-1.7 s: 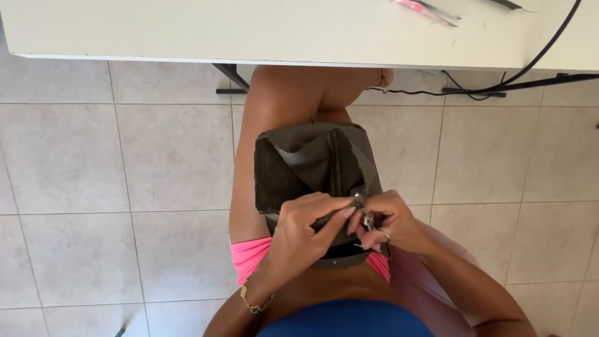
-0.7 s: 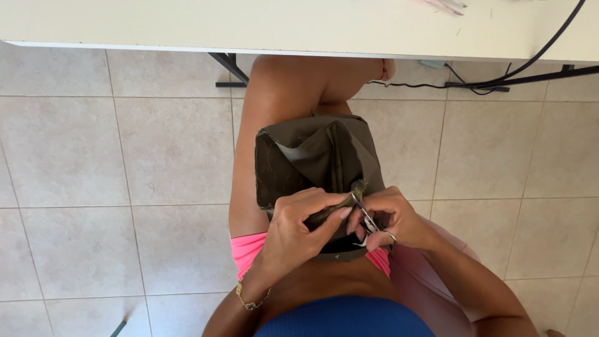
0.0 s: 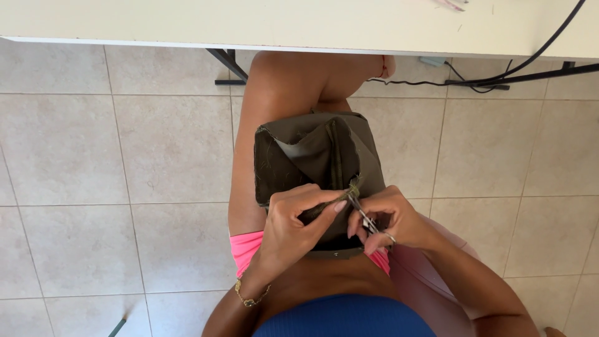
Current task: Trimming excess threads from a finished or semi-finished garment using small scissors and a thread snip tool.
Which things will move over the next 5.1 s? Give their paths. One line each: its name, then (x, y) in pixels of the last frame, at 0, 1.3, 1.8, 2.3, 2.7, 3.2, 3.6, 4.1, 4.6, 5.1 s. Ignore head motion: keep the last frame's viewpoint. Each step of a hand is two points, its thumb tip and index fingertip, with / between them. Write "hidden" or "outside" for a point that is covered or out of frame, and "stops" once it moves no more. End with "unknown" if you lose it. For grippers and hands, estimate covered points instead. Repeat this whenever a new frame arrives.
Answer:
small metal scissors: (368, 221) (370, 222) (374, 218) (371, 221) (369, 218) (416, 193) (369, 222) (380, 213) (369, 224) (383, 210)
right hand: (357, 253)/(350, 234) (367, 258)/(358, 240) (369, 250)/(359, 234) (367, 255)/(361, 239) (363, 251)/(358, 237) (417, 220)/(398, 204) (362, 255)/(358, 240) (376, 243)/(367, 231) (362, 259)/(359, 244) (380, 240)/(371, 226)

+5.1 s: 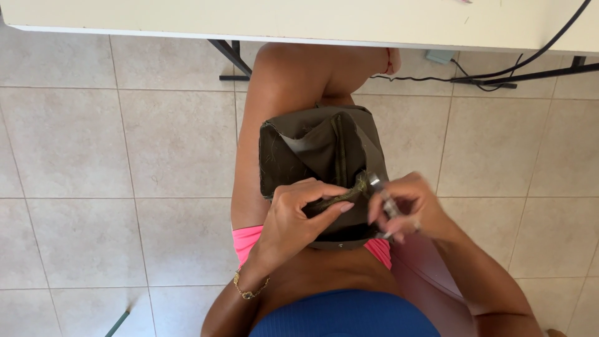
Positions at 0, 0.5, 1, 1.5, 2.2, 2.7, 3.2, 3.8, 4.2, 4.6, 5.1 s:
olive green fabric piece: (324, 169) (325, 169) (324, 169) (324, 169) (324, 170) (326, 169) (324, 170) (335, 177) (335, 176) (324, 175) (320, 176)
small metal scissors: (387, 205) (378, 220) (382, 215) (378, 221) (379, 221) (386, 225) (381, 222) hidden hidden hidden hidden
left hand: (350, 203)/(353, 191) (353, 206)/(352, 195) (353, 206)/(354, 195) (351, 205)/(351, 196) (354, 206)/(355, 195) (354, 208)/(355, 197) (355, 210)/(357, 197) (353, 209)/(349, 193) (344, 206)/(339, 187) stops
right hand: (384, 235)/(374, 221) (366, 254)/(366, 241) (373, 247)/(368, 231) (369, 256)/(368, 243) (372, 252)/(368, 241) (377, 262)/(373, 244) (372, 255)/(369, 241) unknown

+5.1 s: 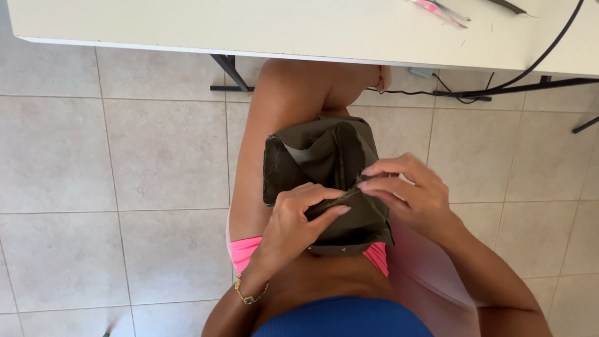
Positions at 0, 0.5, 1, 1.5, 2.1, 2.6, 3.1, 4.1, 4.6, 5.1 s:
olive green fabric piece: (326, 183) (327, 184) (335, 185) (346, 224) (346, 224) (346, 224) (346, 224) (349, 163) (352, 165) (361, 166)
pink tweezers: (438, 10) (438, 10) (438, 10) (438, 10) (429, 9) hidden hidden (374, 213) (424, 191) (434, 208)
left hand: (347, 207)/(348, 196) (352, 204)/(351, 202) (350, 208)/(345, 187) (335, 136)/(349, 133) outside (456, 218)/(461, 217) (430, 251)/(439, 240) (338, 202)/(338, 193) (338, 208)/(341, 200) (347, 208)/(348, 191)
right hand: (363, 185)/(361, 185) (373, 181)/(370, 179) (460, 140)/(442, 167) (389, 148)/(378, 144) (437, 38)/(442, 13) unknown

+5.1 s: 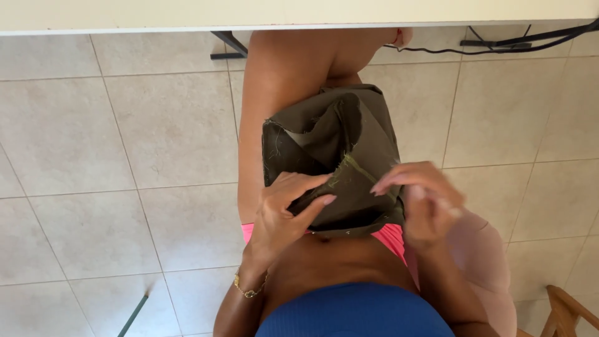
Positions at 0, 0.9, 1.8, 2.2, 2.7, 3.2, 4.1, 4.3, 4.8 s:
olive green fabric piece: (332, 159) (329, 162) (329, 167) (336, 173) (308, 171) (303, 176) (321, 175) stops
pink tweezers: (435, 199) (409, 195) (406, 198) (414, 182) (384, 191) (377, 213) (381, 224) (374, 225) (354, 214)
left hand: (332, 198)/(333, 178) (338, 200)/(338, 187) (339, 204)/(339, 191) (347, 201)/(342, 190) (333, 211)/(332, 222) (337, 232)/(339, 237) (318, 216)/(319, 201) (316, 215)/(315, 201) (321, 214)/(320, 202)
right hand: (412, 185)/(391, 182) (383, 160)/(388, 165) (379, 172)/(374, 173) (375, 191)/(354, 157) (358, 201)/(366, 199) (352, 219)/(359, 223) (367, 224)/(353, 213) (346, 222)/(339, 216) (346, 210)/(346, 197)

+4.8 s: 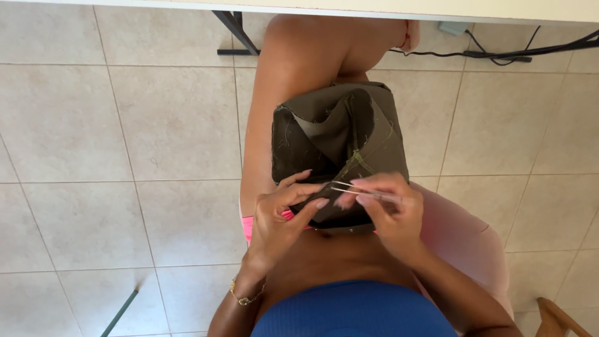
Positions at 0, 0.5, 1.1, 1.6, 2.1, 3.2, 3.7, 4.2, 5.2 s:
olive green fabric piece: (340, 154) (341, 153) (341, 151) (342, 154) (342, 153) (342, 152) (342, 152) (341, 153) (352, 157)
pink tweezers: (369, 193) (373, 206) (375, 204) (456, 174) (387, 195) (400, 187) (393, 193) (436, 189) (506, 150)
left hand: (329, 201)/(328, 189) (332, 198)/(332, 186) (337, 191)/(340, 173) (326, 188)/(338, 168) (329, 189)/(343, 165) (332, 188)/(350, 161) (327, 188)/(343, 164) (328, 190)/(346, 165) (354, 196)/(358, 194)
right hand: (355, 197)/(355, 185) (353, 194)/(354, 192) (358, 194)/(360, 190) (431, 153)/(431, 160) (369, 176)/(367, 181) (384, 173)/(381, 172) (372, 180)/(373, 181) (415, 171)/(412, 174) (476, 151)/(444, 155)

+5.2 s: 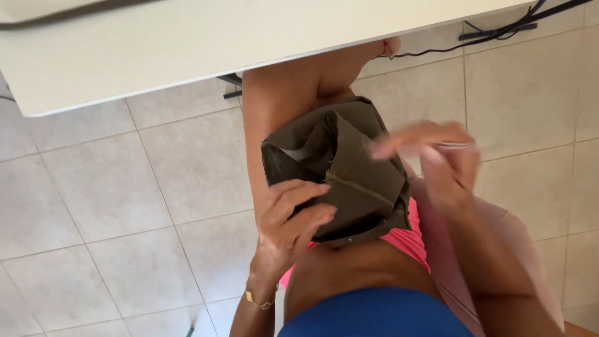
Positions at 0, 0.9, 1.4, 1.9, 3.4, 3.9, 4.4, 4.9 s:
pink tweezers: (445, 145) (375, 136) (390, 174) (390, 263) (429, 159) (386, 167) (365, 174) (360, 181)
left hand: (327, 211)/(333, 208) (342, 184)/(331, 175) (344, 184)/(336, 178) (314, 191)/(309, 203) outside (319, 200)/(310, 177) (315, 190)/(320, 171) (312, 191)/(318, 172)
right hand: (419, 152)/(393, 160) (365, 131)/(350, 135) (368, 155)/(365, 155) (358, 247)/(349, 248) (410, 144)/(377, 139) (375, 165)/(362, 169) (346, 176)/(349, 170) (343, 178)/(348, 177)

